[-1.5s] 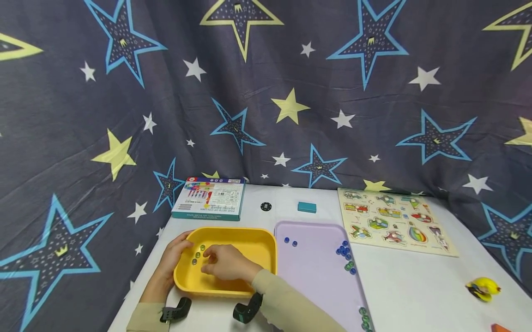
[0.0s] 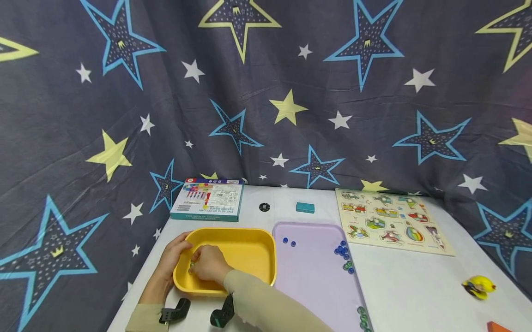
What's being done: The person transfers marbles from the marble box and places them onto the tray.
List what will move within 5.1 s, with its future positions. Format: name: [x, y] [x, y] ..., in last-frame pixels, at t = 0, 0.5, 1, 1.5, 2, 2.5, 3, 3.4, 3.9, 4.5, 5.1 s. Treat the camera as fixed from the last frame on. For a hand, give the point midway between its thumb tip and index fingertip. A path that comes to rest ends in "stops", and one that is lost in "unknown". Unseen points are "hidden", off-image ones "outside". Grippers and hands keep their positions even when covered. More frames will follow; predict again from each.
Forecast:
green glass marble: [192, 264] [196, 262] [202, 259] [208, 257] [262, 235] [296, 234] [290, 242] [289, 244] [301, 250] stops
right hand: [198, 269] [197, 274] [200, 275] [213, 262] [267, 238] [302, 234] [295, 246] [294, 249] [299, 235] [219, 264] [205, 280]

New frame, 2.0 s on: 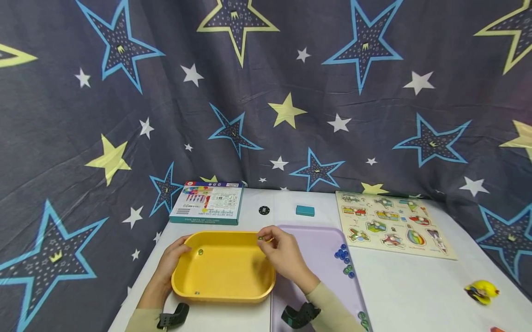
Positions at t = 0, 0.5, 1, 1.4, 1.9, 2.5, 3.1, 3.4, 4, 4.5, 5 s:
green glass marble: [260, 239] [295, 238] [288, 246] [287, 248] [298, 254] [298, 254] [298, 254] [298, 254] hidden hidden hidden
blue-green glass marble: [197, 292] [197, 292] [197, 292] [197, 292] [197, 292] [197, 292] [197, 292] [197, 292] [187, 294] [188, 289] [205, 277]
right hand: [266, 241] [302, 237] [295, 249] [293, 253] [298, 238] [218, 268] [203, 284] [198, 290] [195, 294] [197, 290] [212, 277]

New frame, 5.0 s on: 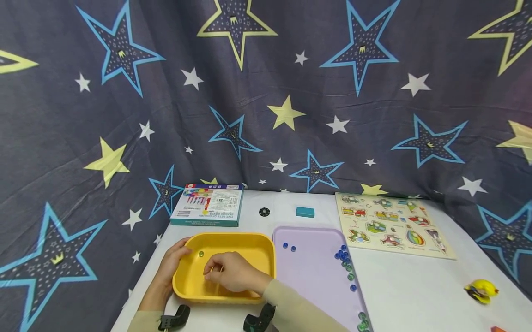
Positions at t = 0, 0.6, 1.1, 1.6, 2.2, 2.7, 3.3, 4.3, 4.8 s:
blue-green glass marble: [206, 276] [268, 243] [301, 236] [300, 246] [300, 249] [307, 250] [316, 253] hidden hidden
right hand: [213, 278] [272, 247] [307, 238] [308, 247] [308, 249] [297, 235] [221, 254] [206, 262] [202, 267]

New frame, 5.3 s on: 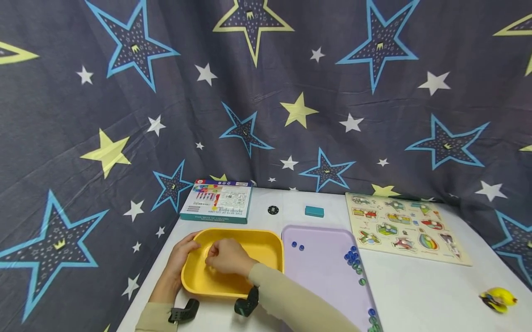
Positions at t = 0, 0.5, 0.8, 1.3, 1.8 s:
green glass marble: [209, 258] [272, 228] [304, 225] [312, 236] [310, 244]
right hand: [217, 262] [276, 229] [310, 226] [319, 237] [318, 245]

